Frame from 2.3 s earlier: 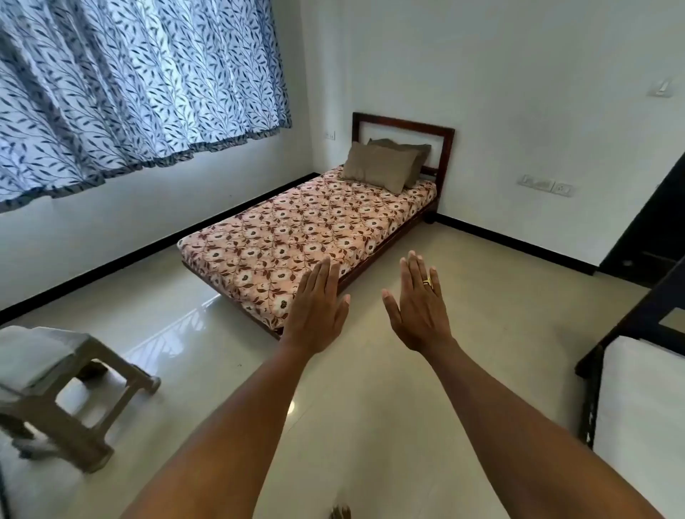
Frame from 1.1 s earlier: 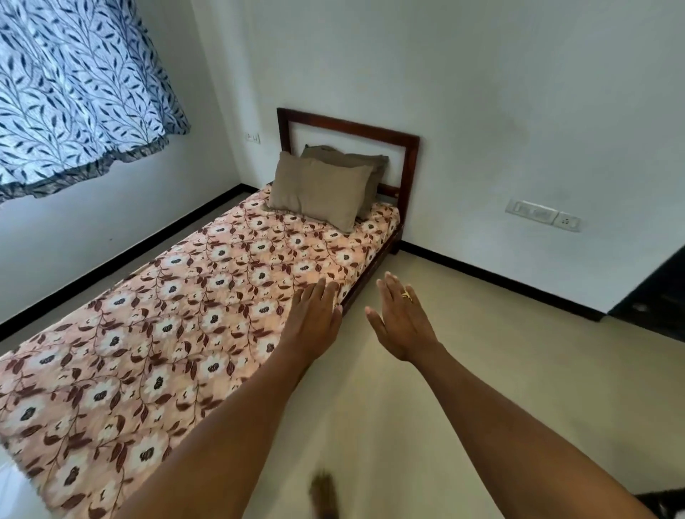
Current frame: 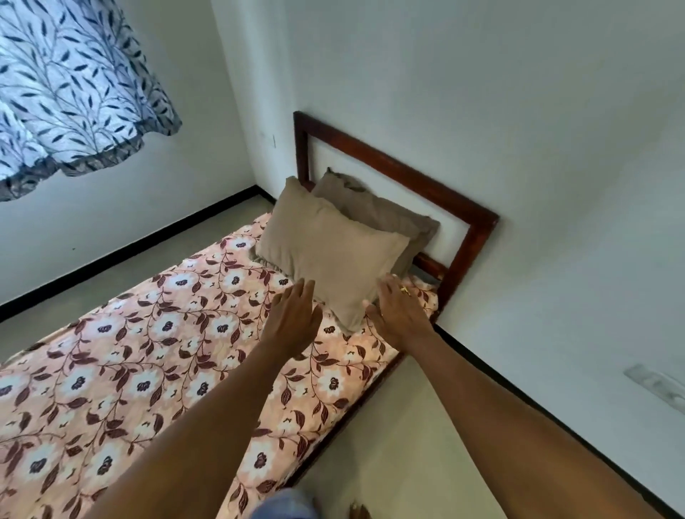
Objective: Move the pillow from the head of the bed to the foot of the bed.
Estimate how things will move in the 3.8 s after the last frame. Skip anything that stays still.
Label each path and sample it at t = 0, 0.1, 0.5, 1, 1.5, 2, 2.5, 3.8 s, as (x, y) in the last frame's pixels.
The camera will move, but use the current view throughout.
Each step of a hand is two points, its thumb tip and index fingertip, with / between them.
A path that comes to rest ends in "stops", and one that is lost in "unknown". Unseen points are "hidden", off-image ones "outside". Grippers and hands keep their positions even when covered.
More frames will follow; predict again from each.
light tan pillow: (326, 253) (326, 253) (326, 253) (321, 251) (318, 256) (249, 298) (91, 446) outside
left hand: (320, 305)/(310, 283) (318, 290)/(308, 269) (311, 249)/(300, 237) (296, 250)/(281, 246) (277, 287)/(255, 282) (190, 362)/(162, 367) outside outside
right hand: (367, 299)/(380, 280) (363, 279)/(373, 264) (349, 250)/(353, 237) (339, 226)/(346, 213) (337, 240)/(338, 238) (237, 248)/(243, 245) (59, 344)/(55, 328) outside

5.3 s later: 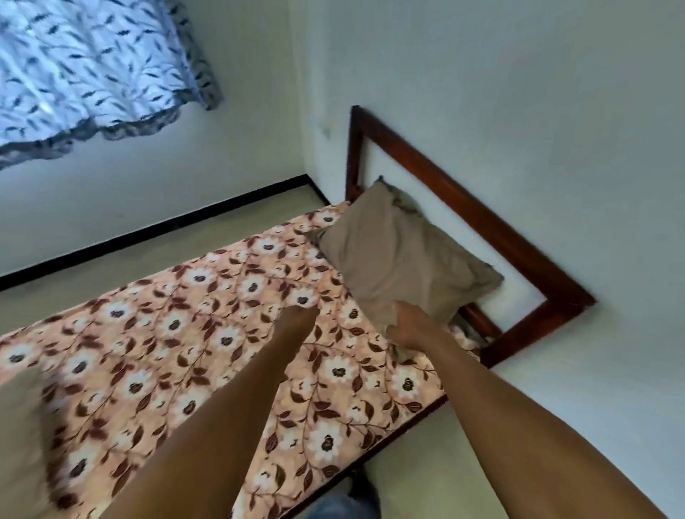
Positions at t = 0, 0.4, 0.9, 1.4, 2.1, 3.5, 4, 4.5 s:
darker brown pillow: (401, 262) (401, 262) (383, 265) (369, 255) (143, 384) outside outside outside
left hand: (317, 308)/(314, 319) (397, 262)/(390, 276) (365, 264)/(361, 272) (328, 292)/(325, 300) outside/(27, 469) outside outside outside
right hand: (387, 329)/(395, 304) (446, 291)/(449, 279) (410, 244)/(427, 235) (381, 249)/(385, 238) (165, 312)/(158, 304) outside outside outside

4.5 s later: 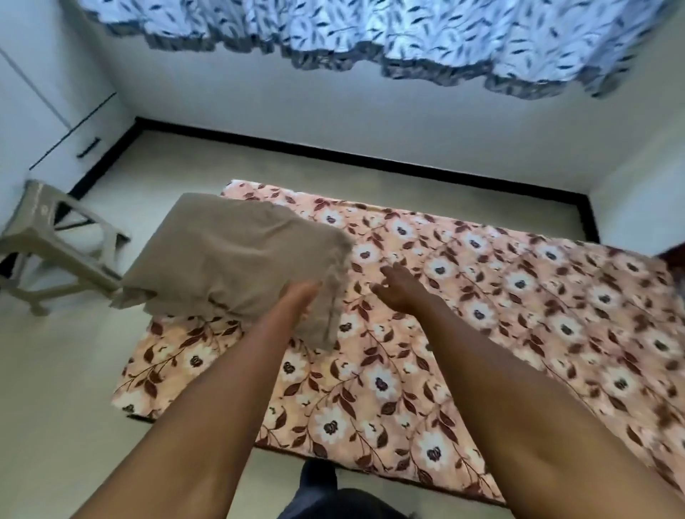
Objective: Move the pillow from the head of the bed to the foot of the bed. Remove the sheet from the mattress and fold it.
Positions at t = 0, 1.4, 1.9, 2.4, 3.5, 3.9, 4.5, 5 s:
peach floral bed sheet: (401, 337) (401, 337) (401, 337) (583, 290) (595, 284) (582, 302) (593, 356) (648, 411)
left hand: (320, 283)/(316, 295) outside (635, 327)/(642, 295) (616, 332)/(618, 286) (600, 334)/(593, 301) (607, 330)/(602, 298) (656, 404)/(645, 394) (648, 455)/outside
right hand: (370, 287)/(381, 272) outside (661, 344)/(670, 325) (643, 278)/(649, 264) (628, 292)/(638, 282) (628, 310)/(625, 303) (667, 433)/(680, 424) outside

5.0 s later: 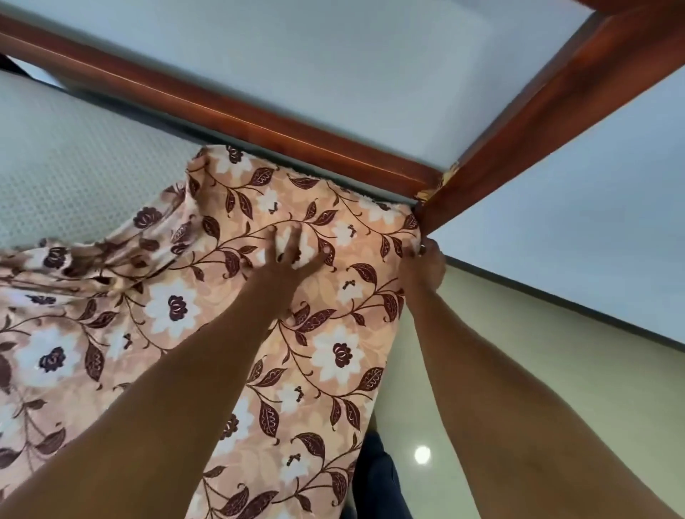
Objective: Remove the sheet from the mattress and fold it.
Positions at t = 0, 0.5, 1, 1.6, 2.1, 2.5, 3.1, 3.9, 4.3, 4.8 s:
peach floral bed sheet: (209, 332) (177, 336) (23, 470) outside outside outside outside outside outside hidden
left hand: (293, 317)/(323, 247) (283, 303)/(282, 280) (162, 373)/(170, 382) outside outside outside unknown
right hand: (410, 242)/(421, 242) (288, 281)/(295, 279) (189, 414)/(192, 408) (81, 363)/(78, 304) outside outside unknown

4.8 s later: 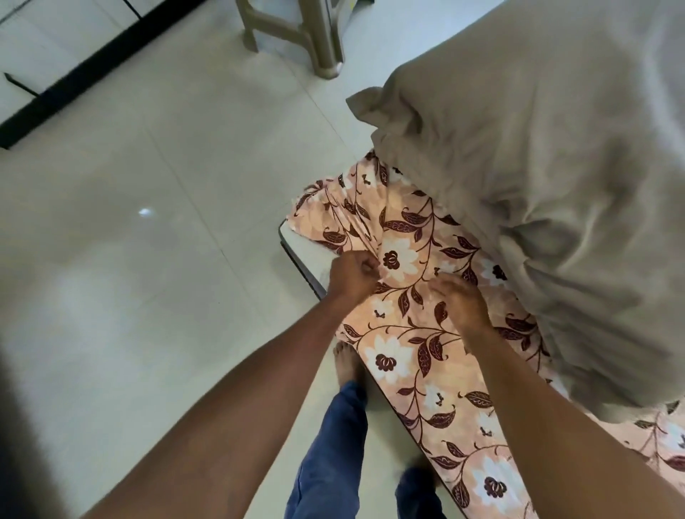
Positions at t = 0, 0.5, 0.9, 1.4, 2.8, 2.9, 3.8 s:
peach floral bed sheet: (449, 342) (462, 352) (519, 409) (497, 337) stops
left hand: (374, 272)/(378, 269) (317, 231)/(319, 226) (438, 340)/(447, 341) (466, 343)/(459, 321) outside outside outside
right hand: (434, 280)/(432, 276) (424, 297)/(429, 279) (511, 302)/(490, 308) (553, 392)/(560, 379) outside outside outside

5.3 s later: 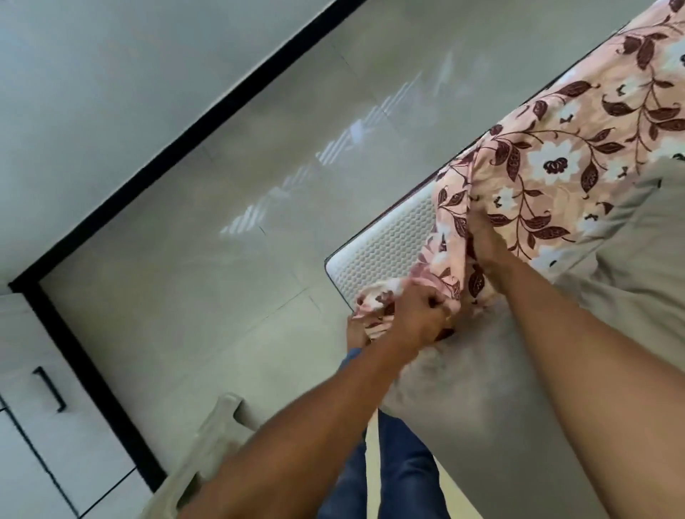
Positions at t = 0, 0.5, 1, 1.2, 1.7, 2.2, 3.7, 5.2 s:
darker brown pillow: (557, 375) (557, 375) (557, 375) (557, 375) (557, 375) (557, 375) (611, 373) outside
peach floral bed sheet: (567, 171) (581, 177) (667, 154) outside outside outside outside outside
left hand: (441, 311)/(446, 313) (378, 311)/(366, 310) (525, 226)/(513, 231) (465, 274)/(460, 273) (636, 416)/(607, 378) outside (614, 485)/(606, 478) outside
right hand: (474, 197)/(445, 226) (443, 254)/(444, 260) (561, 186)/(547, 202) (558, 252)/(556, 237) outside outside outside outside

